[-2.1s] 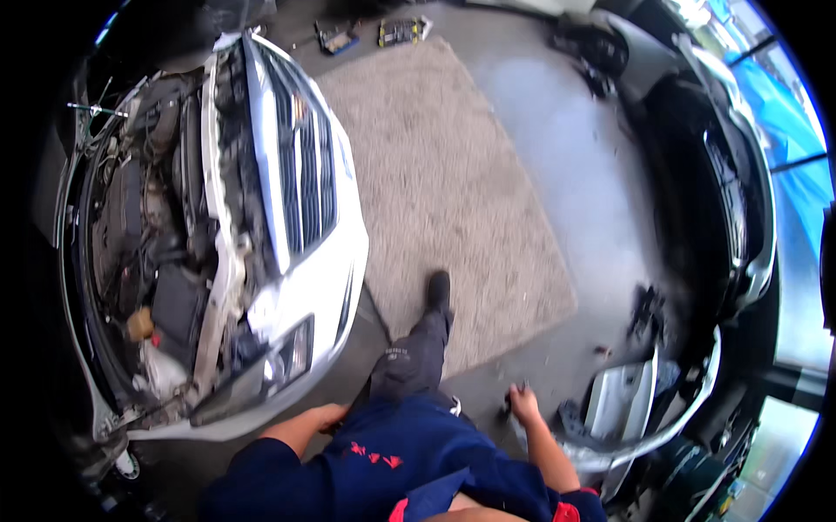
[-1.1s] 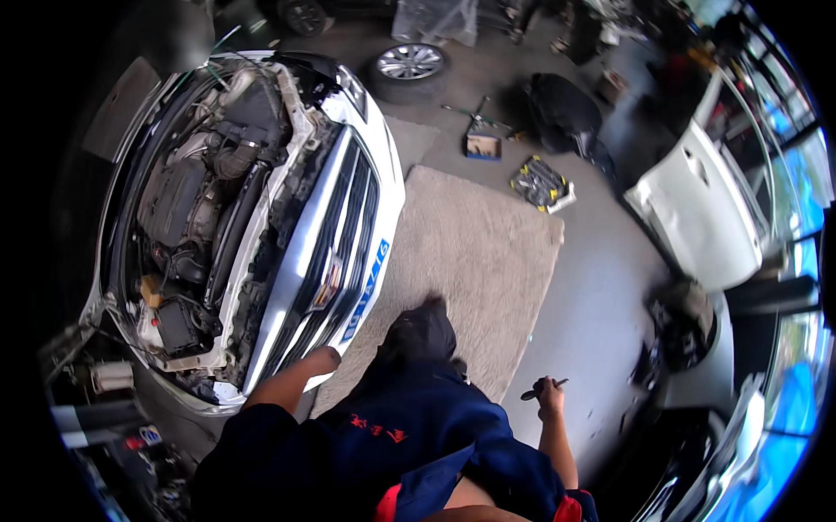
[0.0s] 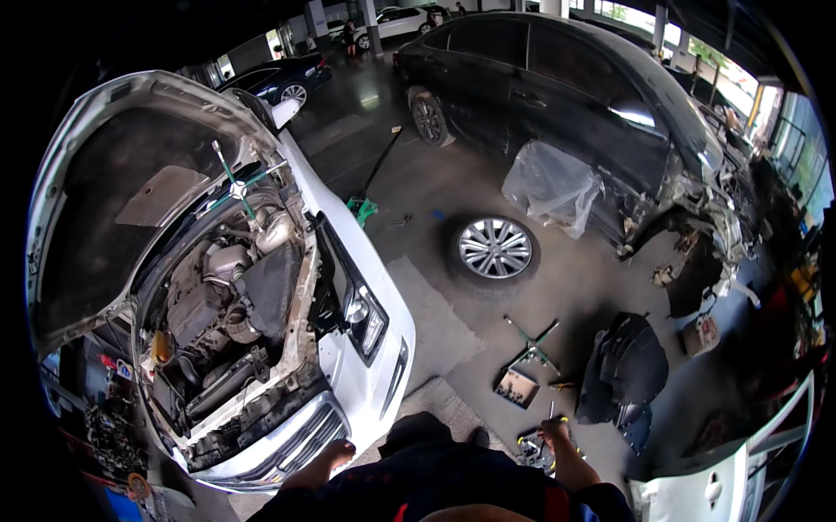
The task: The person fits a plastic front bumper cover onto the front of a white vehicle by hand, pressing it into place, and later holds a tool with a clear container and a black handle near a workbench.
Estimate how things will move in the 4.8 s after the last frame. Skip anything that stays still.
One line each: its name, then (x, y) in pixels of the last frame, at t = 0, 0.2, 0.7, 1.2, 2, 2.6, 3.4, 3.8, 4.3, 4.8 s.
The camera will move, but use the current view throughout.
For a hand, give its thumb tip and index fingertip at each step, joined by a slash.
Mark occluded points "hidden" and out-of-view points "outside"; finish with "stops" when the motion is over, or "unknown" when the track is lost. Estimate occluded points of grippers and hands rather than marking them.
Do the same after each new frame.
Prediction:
black-handled ratchet wrench: (551, 416) (557, 393) (563, 411) (544, 365) (554, 398) (530, 410) (502, 386) (487, 384) (468, 380) (485, 398)
left hand: (358, 452)/(356, 455) (387, 406)/(389, 408) (405, 371)/(408, 371) (408, 441)/(406, 443) (388, 346)/(391, 341) (364, 337)/(367, 336) (371, 366)/(373, 362) (350, 378)/(353, 374) (353, 375)/(355, 371) (297, 404)/(294, 411)
right hand: (542, 424)/(540, 425) (547, 397)/(549, 401) (561, 416)/(565, 415) (551, 361)/(550, 366) (543, 394)/(548, 395) (524, 410)/(523, 414) (499, 385)/(501, 390) (519, 406)/(529, 407) (468, 376)/(471, 379) (482, 395)/(487, 398)

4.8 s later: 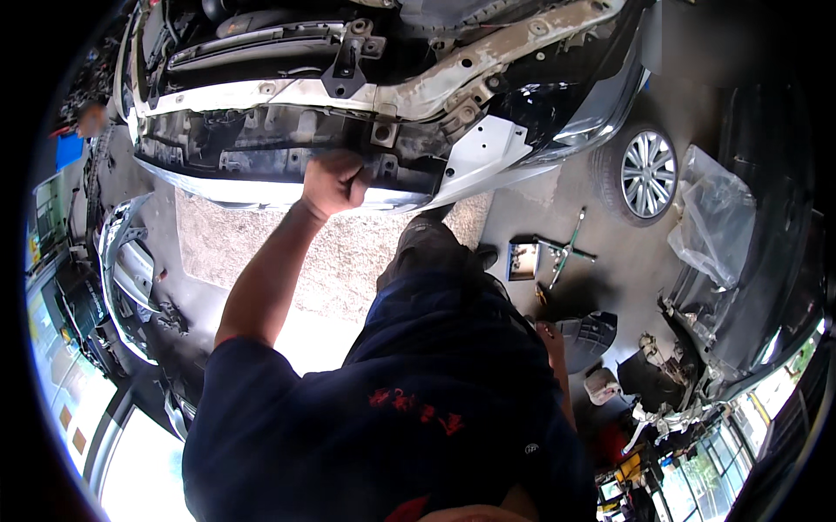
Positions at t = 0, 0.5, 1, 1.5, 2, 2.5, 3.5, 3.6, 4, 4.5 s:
black-handled ratchet wrench: (537, 325) (516, 302) (466, 260) (421, 204) (424, 200) (428, 220) (279, 248) (280, 249) (281, 243) (291, 244)
left hand: (367, 169)/(353, 177) (328, 155)/(330, 157) (258, 157)/(256, 140) (259, 156)/(261, 143) (164, 185)/(157, 173) (138, 154)/(144, 149) (146, 168)/(143, 156) (141, 166)/(140, 155) (135, 156)/(135, 143) (134, 151)/(137, 138)
right hand: (539, 323)/(537, 324) (517, 302)/(515, 305) (443, 244)/(459, 222) (393, 204)/(421, 167) (398, 204)/(429, 165) (405, 206)/(448, 182) (298, 196)/(298, 204) (298, 194)/(299, 202) (295, 192)/(294, 206) (304, 197)/(307, 207)

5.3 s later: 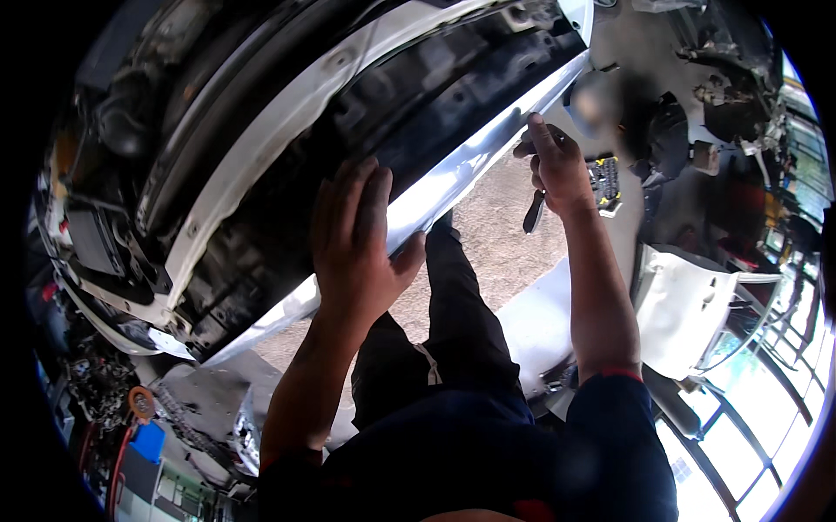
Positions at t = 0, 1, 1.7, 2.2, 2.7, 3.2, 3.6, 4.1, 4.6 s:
black-handled ratchet wrench: (536, 204) (567, 98) (562, 96) (561, 101) (590, 73) stops
left hand: (409, 232)/(390, 170) (504, 137)/(500, 57) (517, 125)/(504, 50) (516, 122)/(510, 45) (536, 101)/(511, 36) (557, 86)/(516, 34) (577, 67)/(539, 10) outside outside
right hand: (537, 116)/(525, 141) (556, 73)/(543, 101) (554, 70)/(550, 110) (550, 81)/(552, 114) (578, 55)/(567, 79) (579, 55)/(576, 85) (576, 56)/(569, 82) stops

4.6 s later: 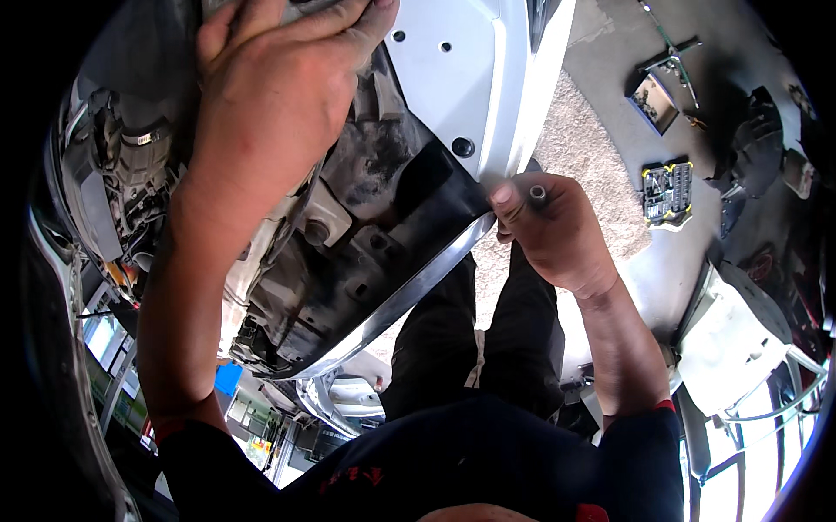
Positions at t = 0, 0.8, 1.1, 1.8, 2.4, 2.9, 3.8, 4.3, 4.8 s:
black-handled ratchet wrench: (537, 196) (519, 185) (516, 184) (588, 269) (602, 336) hidden hidden hidden hidden
left hand: (364, 42)/outside (365, 66)/(392, 9) (359, 78)/(377, 11) (460, 262)/(462, 225) (317, 404)/(304, 401) (253, 367)/(247, 366) (252, 369)/(245, 363) (255, 367)/(246, 363) (253, 361)/(244, 359)
right hand: (488, 197)/(496, 220) (481, 185)/(489, 215) (480, 184)/(491, 222) (547, 189)/(552, 218) (576, 313)/(585, 320) (506, 365)/(514, 375) (497, 371)/(506, 374) (490, 369)/(505, 367) (495, 380)/(497, 384)

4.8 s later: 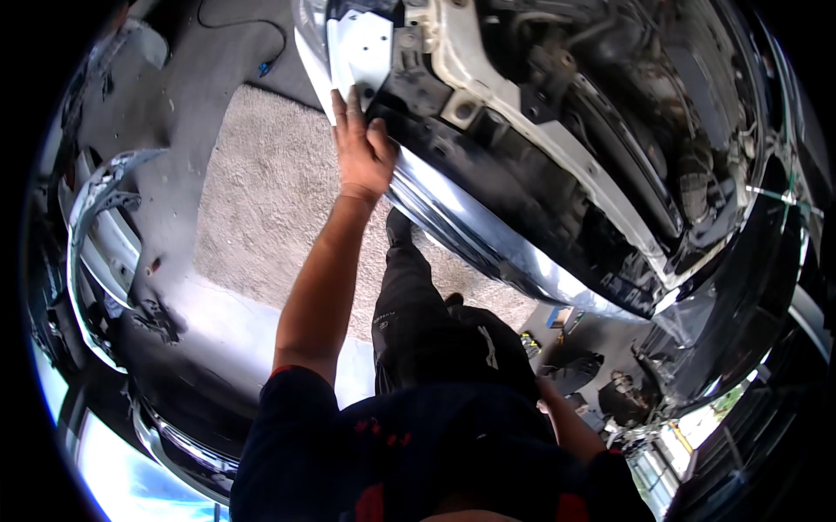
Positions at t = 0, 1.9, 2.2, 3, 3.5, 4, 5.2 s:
left hand: (380, 123)/(353, 89) (596, 324)/(593, 318) (593, 325)/(588, 319) (597, 326)/(594, 319) (659, 309)/(662, 305) (645, 329)/(644, 325) (641, 316)/(637, 310)
right hand: (526, 380)/(519, 384) (479, 395)/(475, 395) (515, 393)/(513, 394) (553, 379)/(551, 378) (545, 392)/(544, 394) (543, 400)/(541, 402) (552, 412)/(550, 408)

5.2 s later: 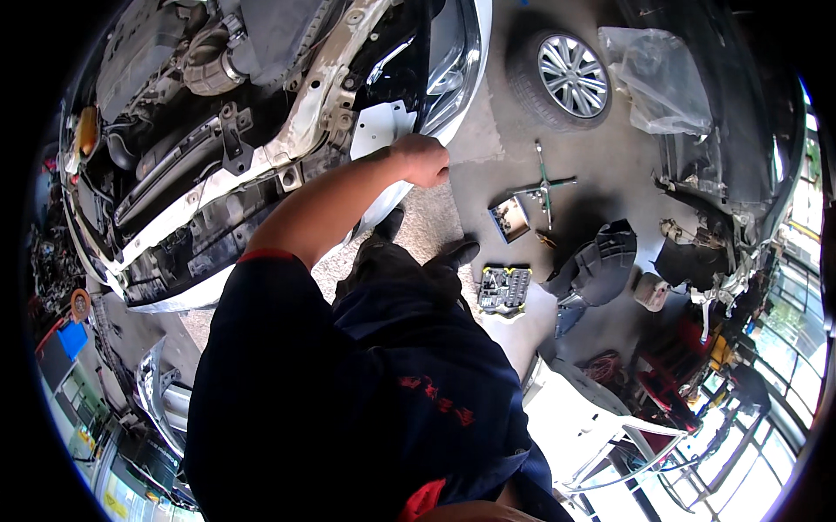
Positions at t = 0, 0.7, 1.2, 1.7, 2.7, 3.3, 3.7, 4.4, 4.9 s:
black-handled ratchet wrench: hidden hidden hidden hidden hidden (495, 331) (509, 330) (496, 233) (499, 233)
left hand: (442, 171)/(429, 169) (432, 196)/(420, 193) (438, 197)/(427, 194) (425, 189)/(417, 183) (348, 102)/(347, 82) (351, 99)/(335, 57) (350, 103)/(328, 58) (303, 99)/(286, 61) (282, 99)/(264, 84)
right hand: (500, 363)/(502, 357) (509, 347)/(511, 342) (515, 342)/(516, 337) (483, 344)/(479, 343) (490, 309)/(484, 313) (494, 329)/(493, 325) (504, 328)/(506, 322) (495, 233)/(491, 232) (493, 244)/(492, 239)

